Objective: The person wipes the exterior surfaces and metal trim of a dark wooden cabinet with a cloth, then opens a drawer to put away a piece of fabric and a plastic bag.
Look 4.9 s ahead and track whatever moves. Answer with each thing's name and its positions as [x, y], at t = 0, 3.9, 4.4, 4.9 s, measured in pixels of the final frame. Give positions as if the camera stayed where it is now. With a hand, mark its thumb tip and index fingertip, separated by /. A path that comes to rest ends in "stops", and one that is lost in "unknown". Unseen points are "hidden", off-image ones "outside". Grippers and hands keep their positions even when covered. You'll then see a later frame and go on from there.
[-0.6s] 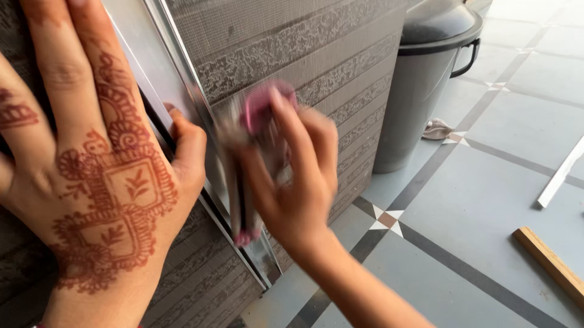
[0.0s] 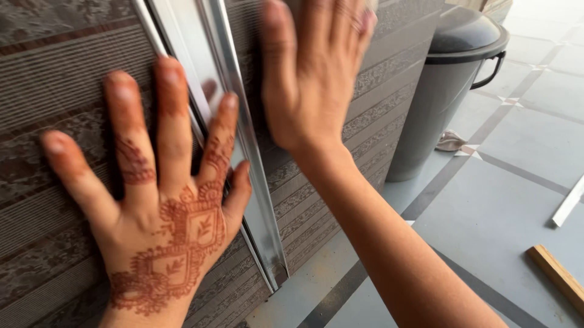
white and pink sock cloth: [363, 18] hidden hidden outside
left hand: [253, 169]/[225, 79] [238, 215]/[201, 159] [133, 195]/outside outside

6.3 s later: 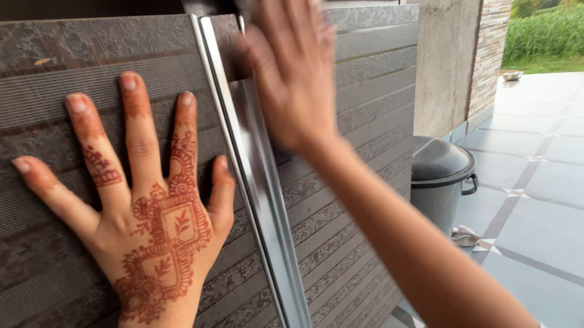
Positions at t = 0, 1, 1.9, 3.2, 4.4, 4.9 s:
white and pink sock cloth: [321, 23] hidden [406, 47] [437, 32] hidden [421, 15]
left hand: [220, 158]/[184, 96] [232, 163]/[196, 93] [236, 169]/[209, 106] [261, 165]/[200, 97] [225, 159]/[189, 107] [218, 172]/[183, 113]
right hand: [251, 45]/outside [322, 14]/outside [380, 53]/[409, 51] [414, 32]/[439, 20] unknown

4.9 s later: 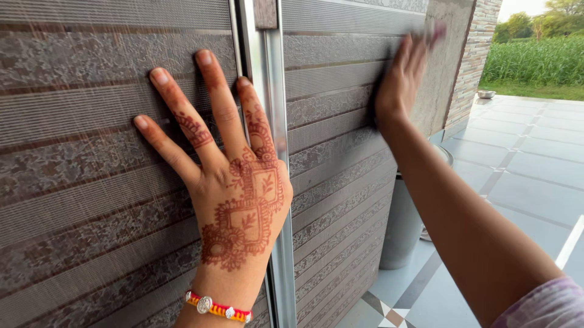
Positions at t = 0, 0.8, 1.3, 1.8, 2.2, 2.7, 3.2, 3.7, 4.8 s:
white and pink sock cloth: [429, 36] [306, 44] [425, 58] [368, 23] [347, 26] [316, 31] [278, 37] [408, 23] [415, 40]
left hand: [257, 145]/[236, 85] [265, 134]/[241, 82] [267, 141]/[244, 87] [261, 134]/[236, 81] [257, 134]/[236, 84] [259, 136]/[238, 82] [270, 141]/[250, 85] [263, 150]/[243, 89] [269, 144]/[242, 92]
right hand: [407, 44]/[431, 32] [283, 101]/[308, 47] [399, 61]/[416, 42] [351, 48]/[384, 20] [347, 35]/[365, 5] [350, 37]/[372, 4] [280, 63]/[303, 16] [392, 32]/[412, 9] [382, 74]/[405, 46]

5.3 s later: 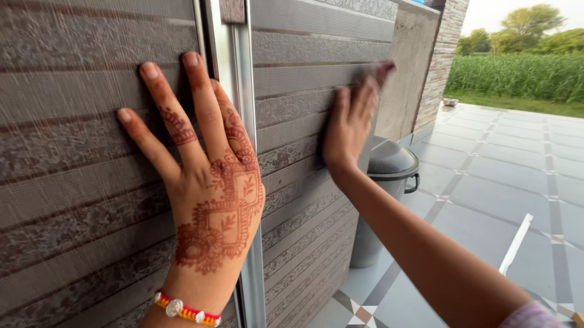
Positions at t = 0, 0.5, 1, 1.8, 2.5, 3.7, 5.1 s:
white and pink sock cloth: [376, 75] [273, 97] [396, 94] [273, 143] [356, 110] [333, 145] [346, 107]
left hand: [236, 133]/[205, 84] [239, 129]/[208, 88] [239, 134]/[207, 87] [244, 137]/[213, 88] [250, 137]/[216, 85] [235, 138]/[209, 86] [234, 154]/[217, 100]
right hand: [346, 98]/[373, 82] [255, 184]/[264, 113] [372, 86]/[396, 87] [263, 202]/[264, 158] [315, 143]/[343, 117] [334, 155]/[343, 131] [363, 108]/[369, 95]

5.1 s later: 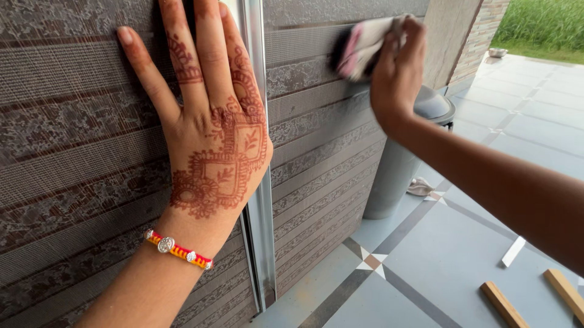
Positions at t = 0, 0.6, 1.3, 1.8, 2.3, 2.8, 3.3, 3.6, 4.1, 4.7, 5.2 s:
white and pink sock cloth: [370, 46] [321, 88] [295, 200] [309, 227] [371, 186] [317, 243] [327, 223] [322, 232] [303, 250] [293, 257] [294, 262]
left hand: [231, 85]/[209, 14] [221, 97]/[251, 30] [263, 99]/[269, 78] [310, 144]/[298, 140] [283, 213]/[289, 179] [288, 224]/[304, 194] [301, 224]/[312, 198] [311, 225]/[322, 199] [302, 229]/[310, 203] [296, 241]/[307, 207] [300, 248]/[311, 210]
right hand: [389, 46]/[398, 30] [330, 96]/[335, 66] [301, 202]/[282, 206] [301, 251]/[292, 231] [345, 193]/[357, 186] [312, 232]/[304, 239] [314, 238]/[316, 223] [314, 241]/[315, 231] [292, 254]/[294, 251] [273, 285]/[276, 256] [274, 290]/[282, 258]

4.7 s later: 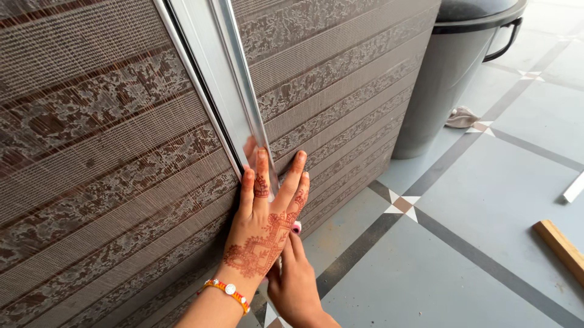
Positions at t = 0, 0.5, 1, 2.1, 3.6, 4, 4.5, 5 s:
white and pink sock cloth: [296, 229] [298, 233] [300, 234] [283, 200] hidden hidden hidden hidden
left hand: [295, 212]/[305, 170] [301, 220]/[311, 173] [299, 219]/[308, 173] [264, 240]/[264, 198] unknown
right hand: [273, 262]/[274, 230] [276, 266]/[283, 229] [262, 269]/[278, 227] [260, 230]/[260, 204] unknown

